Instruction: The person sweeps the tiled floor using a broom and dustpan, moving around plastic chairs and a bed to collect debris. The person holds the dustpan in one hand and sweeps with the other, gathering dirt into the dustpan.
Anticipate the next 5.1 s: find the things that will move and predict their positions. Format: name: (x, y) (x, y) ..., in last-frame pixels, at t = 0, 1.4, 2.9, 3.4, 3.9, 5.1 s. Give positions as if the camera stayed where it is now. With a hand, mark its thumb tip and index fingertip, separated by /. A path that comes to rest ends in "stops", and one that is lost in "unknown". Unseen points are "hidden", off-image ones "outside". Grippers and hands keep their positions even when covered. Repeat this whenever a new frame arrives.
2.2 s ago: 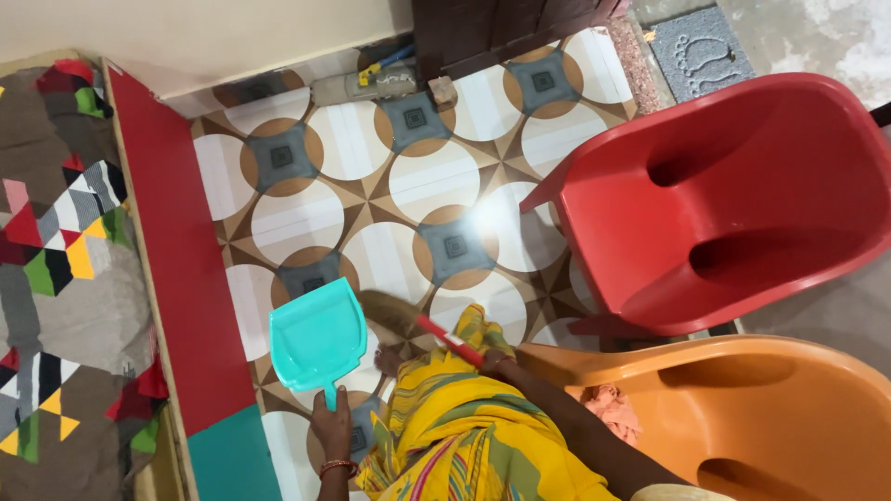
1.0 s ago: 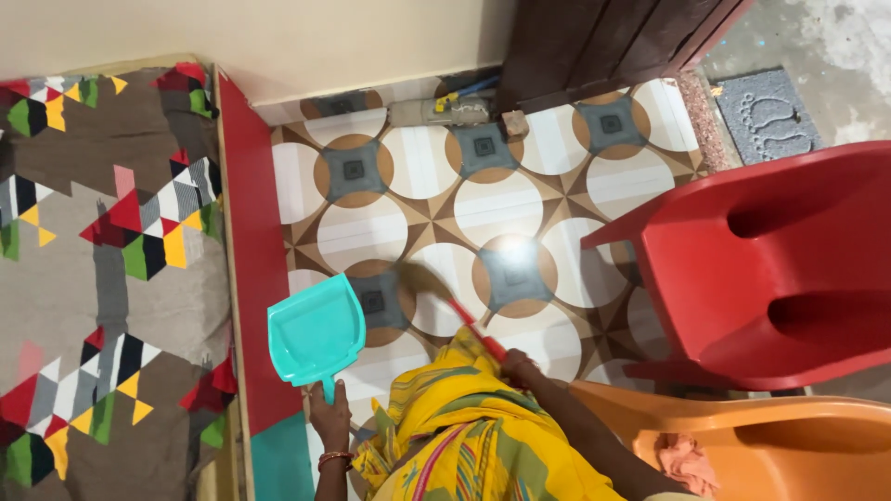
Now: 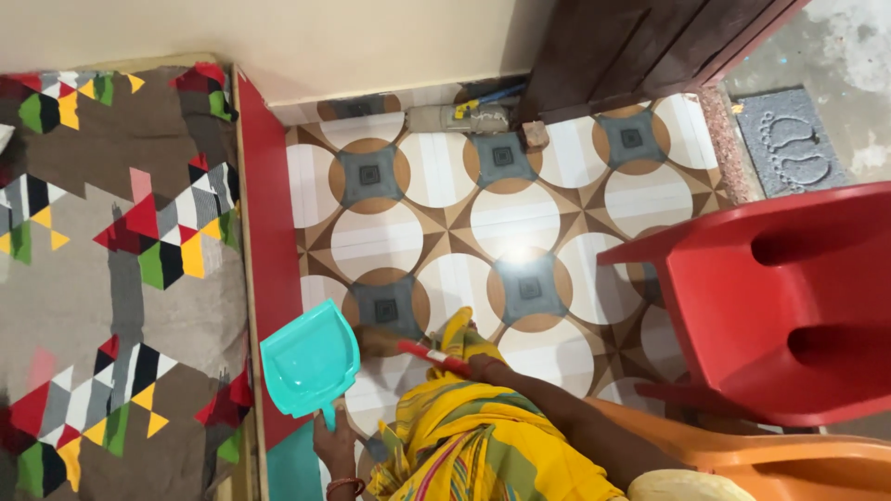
turquoise plastic dustpan: (310, 362) (299, 278) (275, 142) (284, 143) (245, 183) (334, 144)
grass broom with red handle: (415, 349) (439, 231) (474, 169) (401, 129) (356, 164) (484, 166)
left hand: (338, 399)/(320, 397) (327, 321)/(325, 330) (289, 185)/(288, 199) (296, 183)/(293, 198) (266, 217)/(257, 224) (331, 185)/(327, 192)
right hand: (456, 386)/(464, 375) (468, 302)/(476, 296) (453, 217)/(457, 225) (418, 207)/(427, 204) (396, 209)/(401, 203) (455, 230)/(468, 231)

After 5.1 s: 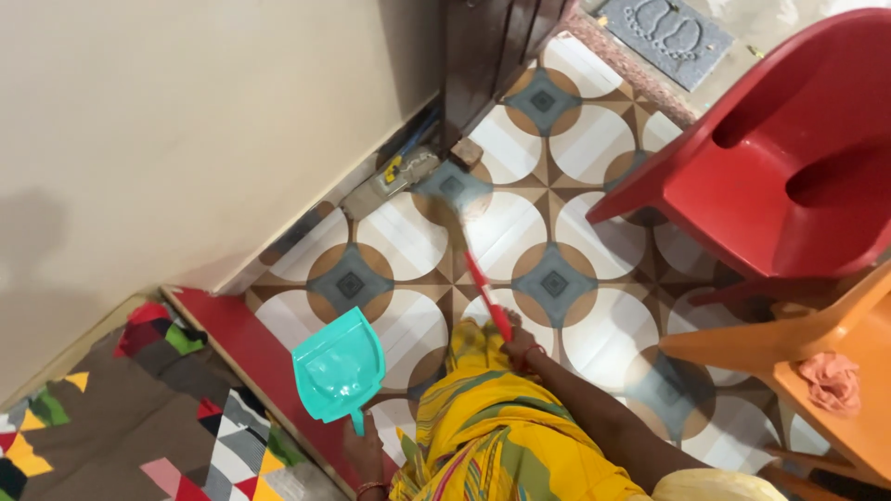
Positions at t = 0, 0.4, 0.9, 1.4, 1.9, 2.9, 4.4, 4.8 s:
turquoise plastic dustpan: (340, 367) (351, 363) (381, 338) (425, 279) (441, 278) (434, 192) (448, 123) (470, 108)
grass broom with red handle: (473, 269) (473, 301) (558, 239) (579, 315) (607, 245) (578, 208) (590, 174) (588, 125)
left hand: (368, 409)/(367, 414) (380, 405)/(379, 414) (408, 380)/(397, 381) (439, 334)/(429, 328) (454, 332)/(442, 329) (438, 238)/(427, 240) (449, 163)/(439, 173) (473, 148)/(461, 154)
right hand: (495, 346)/(503, 335) (510, 355)/(513, 345) (556, 307)/(560, 301) (600, 393)/(602, 385) (595, 319)/(594, 315) (557, 283)/(565, 277) (574, 229)/(579, 230) (579, 199)/(585, 197)

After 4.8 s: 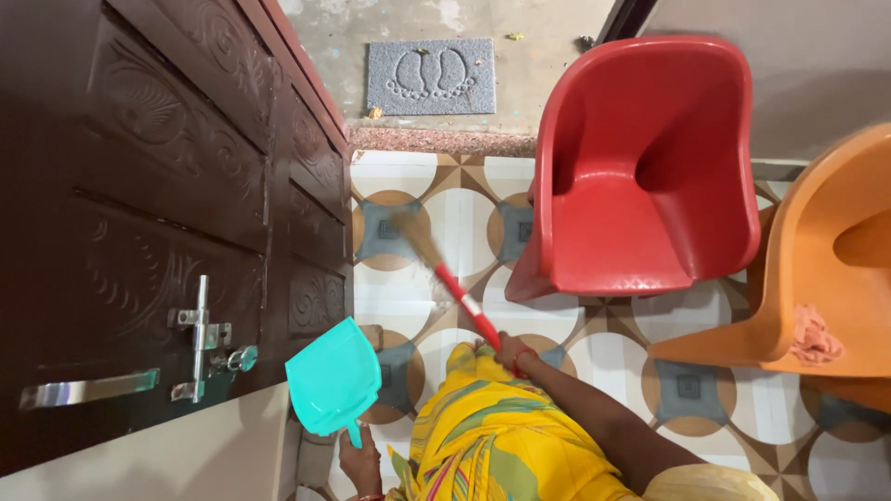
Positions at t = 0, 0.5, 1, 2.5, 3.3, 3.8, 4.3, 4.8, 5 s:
turquoise plastic dustpan: (334, 379) (325, 356) (369, 272) (529, 391) (364, 277) (379, 288) (375, 281) (362, 268) (360, 272)
grass broom with red handle: (448, 280) (456, 268) (474, 258) (555, 407) (532, 284) (499, 250) (518, 232) (537, 198) (509, 186)
left hand: (364, 419)/(359, 425) (358, 394)/(354, 401) (401, 314)/(391, 312) (430, 475)/(444, 409) (381, 331)/(384, 324) (389, 334)/(389, 332) (395, 332)/(392, 339) (389, 304)/(387, 316) (386, 304)/(385, 317)
right hand: (492, 357)/(496, 342) (495, 326)/(498, 316) (515, 334)/(517, 316) (528, 471)/(534, 465) (505, 365)/(510, 359) (494, 327)/(497, 318) (500, 280)/(501, 278) (507, 245)/(503, 246) (486, 224)/(489, 227)

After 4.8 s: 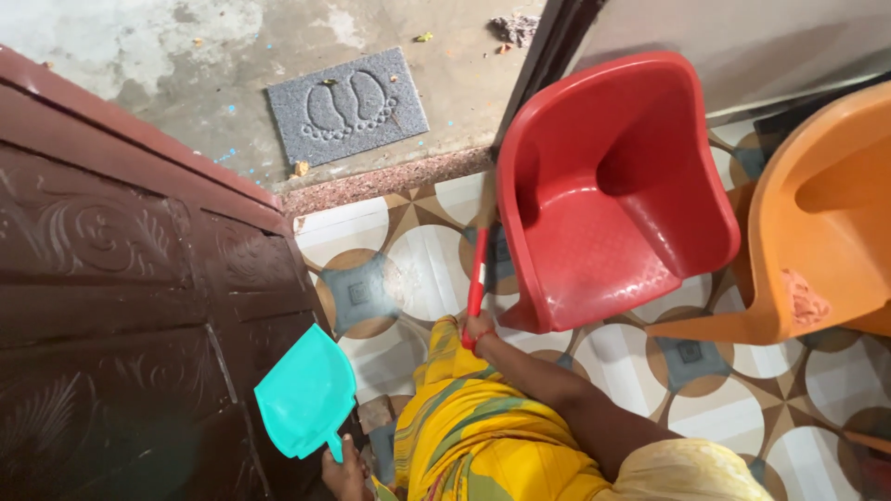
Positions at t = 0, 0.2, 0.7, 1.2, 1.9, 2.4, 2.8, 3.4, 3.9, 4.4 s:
turquoise plastic dustpan: (306, 395) (305, 399) (296, 405) (299, 424) (314, 441) (336, 456) (388, 498) outside outside outside
grass broom with red handle: (482, 250) (448, 242) (446, 245) (365, 291) (404, 221) (428, 335) (465, 294) (354, 311) (415, 397) (501, 369)
left hand: (347, 429)/(349, 442) (345, 428)/(347, 442) (338, 430)/(343, 440) (343, 450)/(341, 453) (358, 463)/(361, 470) (380, 478)/(383, 487) outside outside outside outside
right hand: (462, 312)/(458, 312) (435, 291)/(438, 292) (427, 315)/(430, 316) (434, 358)/(434, 341) (436, 293)/(440, 281) (494, 369)/(492, 357) (490, 338)/(496, 340) (459, 355)/(456, 349) (507, 388)/(506, 380) (557, 413)/(560, 403)

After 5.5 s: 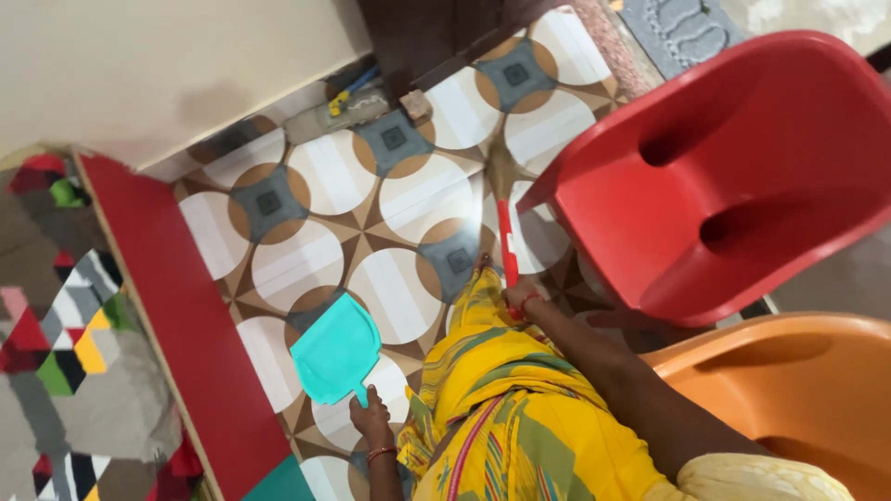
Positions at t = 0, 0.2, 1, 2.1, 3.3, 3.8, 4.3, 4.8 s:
turquoise plastic dustpan: (337, 351) (342, 378) (337, 449) (281, 443) (216, 436) (162, 398) (132, 381) (138, 301)
grass broom with red handle: (504, 220) (445, 257) (452, 230) (397, 247) (350, 270) (279, 259) (298, 253) (338, 198)
left hand: (371, 381)/(370, 390) (379, 402)/(381, 411) (380, 455)/(385, 460) (326, 453)/(336, 460) (256, 458)/(261, 463) (202, 426)/(208, 426) (173, 411)/(174, 415) (170, 343)/(161, 339)
right hand: (499, 294)/(504, 295) (479, 321)/(484, 312) (474, 299)/(474, 295) (454, 302)/(448, 302) (378, 331)/(384, 330) (314, 334)/(323, 333) (340, 319)/(341, 313) (318, 271)/(329, 277)

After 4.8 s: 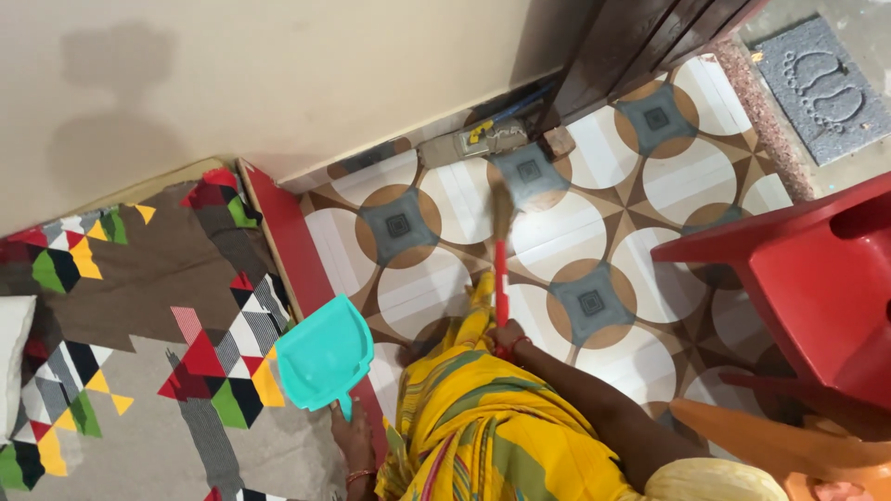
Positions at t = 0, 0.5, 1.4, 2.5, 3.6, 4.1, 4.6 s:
turquoise plastic dustpan: (324, 355) (281, 328) (309, 226) (347, 263) (443, 231) (502, 215) (567, 178)
grass broom with red handle: (500, 257) (390, 274) (389, 256) (437, 300) (511, 324) (595, 341) (458, 415)
left hand: (357, 399)/(342, 392) (314, 364)/(317, 371) (318, 279)/(308, 272) (346, 313)/(338, 318) (427, 281)/(416, 283) (472, 257)/(462, 254) (519, 194)/(514, 188)
right hand: (481, 330)/(488, 335) (435, 327)/(445, 322) (421, 326)/(425, 317) (448, 381)/(459, 377) (506, 399)/(508, 394) (544, 402)/(556, 400) (388, 377)/(386, 383)

